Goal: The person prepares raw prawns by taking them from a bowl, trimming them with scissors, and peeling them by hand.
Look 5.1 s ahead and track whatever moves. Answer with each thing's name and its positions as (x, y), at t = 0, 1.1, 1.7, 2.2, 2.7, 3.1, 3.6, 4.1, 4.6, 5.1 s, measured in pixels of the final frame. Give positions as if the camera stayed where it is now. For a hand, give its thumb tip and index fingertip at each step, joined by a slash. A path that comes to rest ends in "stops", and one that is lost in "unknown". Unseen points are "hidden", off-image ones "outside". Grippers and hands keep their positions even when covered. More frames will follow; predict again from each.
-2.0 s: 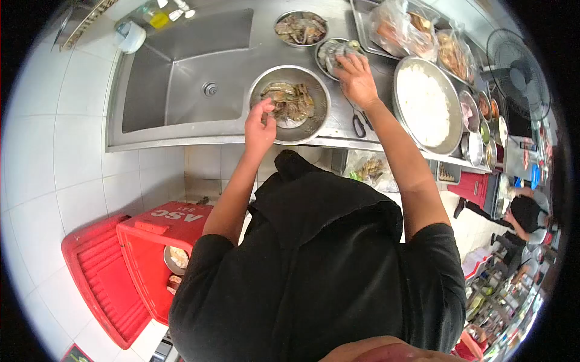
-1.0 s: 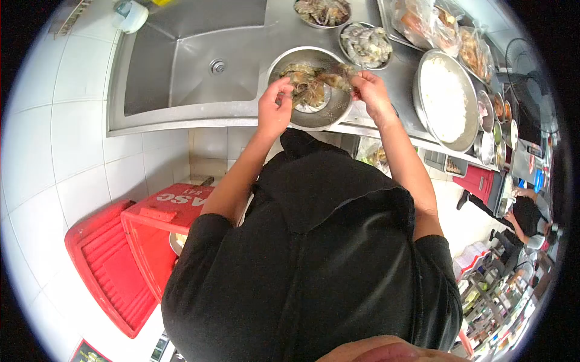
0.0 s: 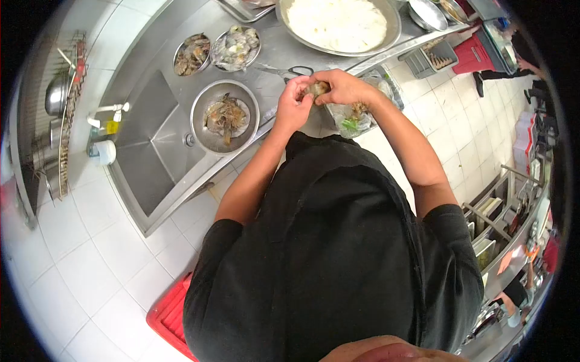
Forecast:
raw prawn: (316, 89) (331, 99) (323, 96) (328, 92) (337, 92) (334, 88) (330, 95) (331, 92) (323, 93) (324, 100)
left hand: (312, 94)/(309, 79) (331, 93)/(330, 88) (328, 99)/(326, 94) (325, 95)/(328, 89) (331, 93)/(332, 85) (337, 94)/(330, 83) (329, 96)/(324, 85) (327, 92)/(325, 86) (324, 93)/(322, 88) (324, 98)/(325, 91)
right hand: (319, 103)/(312, 87) (362, 93)/(358, 82) (331, 96)/(330, 92) (334, 95)/(330, 87) (345, 91)/(336, 89) (344, 90)/(340, 85) (355, 87)/(353, 83) (345, 91)/(342, 84) (332, 91)/(334, 92) (370, 79)/(368, 77)

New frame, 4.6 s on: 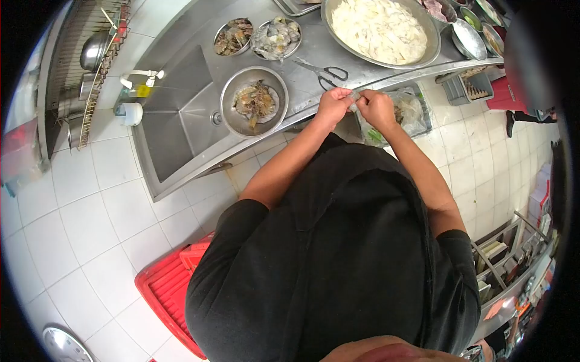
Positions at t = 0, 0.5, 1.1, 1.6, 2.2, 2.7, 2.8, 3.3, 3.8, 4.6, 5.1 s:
raw prawn: (353, 98) (353, 104) (341, 91) hidden hidden hidden hidden hidden hidden hidden hidden
large brown shell-on prawn: hidden hidden hidden hidden hidden (250, 99) (256, 94) (278, 76) (274, 96) (288, 96) (368, 98)
black-handled kitchen scissors: (324, 73) (324, 73) (324, 73) (324, 73) (324, 73) (324, 73) (324, 73) (321, 73) (319, 73) (352, 89) (405, 115)
left hand: (354, 97)/(353, 93) (353, 102)/(356, 96) (333, 90)/(335, 82) (248, 112)/(244, 104) (228, 121)/(223, 114) (227, 119)/(223, 112) (227, 119)/(223, 112) (244, 107)/(242, 98) (270, 104)/(268, 93) (282, 104)/(278, 90) (358, 98)/(365, 85)
right hand: (362, 98)/(364, 99) (402, 93)/(400, 91) (346, 88)/(342, 85) (276, 16)/(276, 11) (257, 101)/(253, 97) (260, 99)/(259, 91) (261, 92)/(263, 85) (283, 63)/(278, 67) (325, 83)/(322, 73) (340, 104)/(345, 89) (410, 129)/(417, 112)

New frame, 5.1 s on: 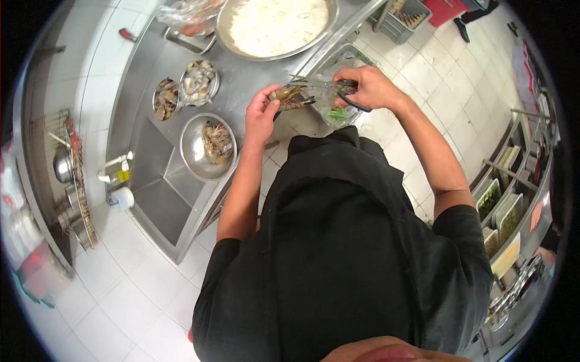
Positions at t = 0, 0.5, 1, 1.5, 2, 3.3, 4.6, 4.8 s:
large brown shell-on prawn: (287, 97) (336, 92) (350, 99) (348, 102) (343, 85) (329, 80) (333, 77) (333, 77)
black-handled kitchen scissors: (337, 88) (367, 100) (375, 107) (382, 113) (371, 101) (403, 91) (362, 95) (365, 96)
left hand: (278, 102)/(278, 86) (325, 91)/(329, 80) (344, 95)/(349, 89) (342, 101)/(344, 94) (336, 89)/(337, 79) (324, 84)/(322, 73) (325, 80)/(322, 69) (325, 79)/(322, 69)
right hand: (340, 101)/(339, 81) (367, 107)/(371, 97) (378, 112)/(380, 109) (383, 113)/(386, 120) (374, 93)/(375, 105) (409, 83)/(401, 92) (369, 81)/(367, 97) (371, 87)/(370, 102)

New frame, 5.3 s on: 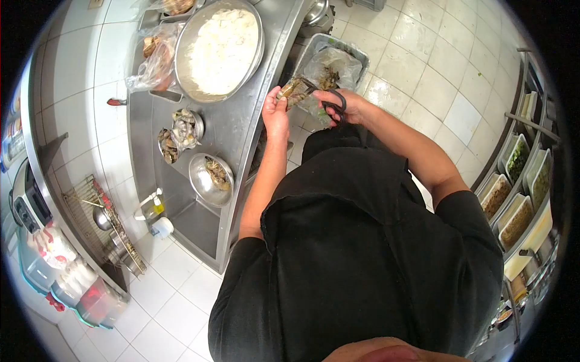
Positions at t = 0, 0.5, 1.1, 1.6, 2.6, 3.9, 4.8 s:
large brown shell-on prawn: (291, 91) (284, 93) (287, 93) (284, 97) (182, 157) hidden hidden
black-handled kitchen scissors: (324, 97) (329, 103) (324, 100) (332, 97) (343, 102) (226, 137) (208, 155)
left hand: (284, 97)/(280, 87) (275, 99)/(272, 90) (278, 99)/(273, 90) (277, 102)/(273, 93) (179, 168)/(175, 165) (193, 199)/(189, 195) (202, 208)/(196, 206)
right hand: (315, 91)/(323, 106) (325, 97)/(331, 115) (317, 93)/(322, 112) (321, 95)/(330, 106) (334, 104)/(344, 107) (232, 139)/(227, 131) (208, 188)/(206, 184)

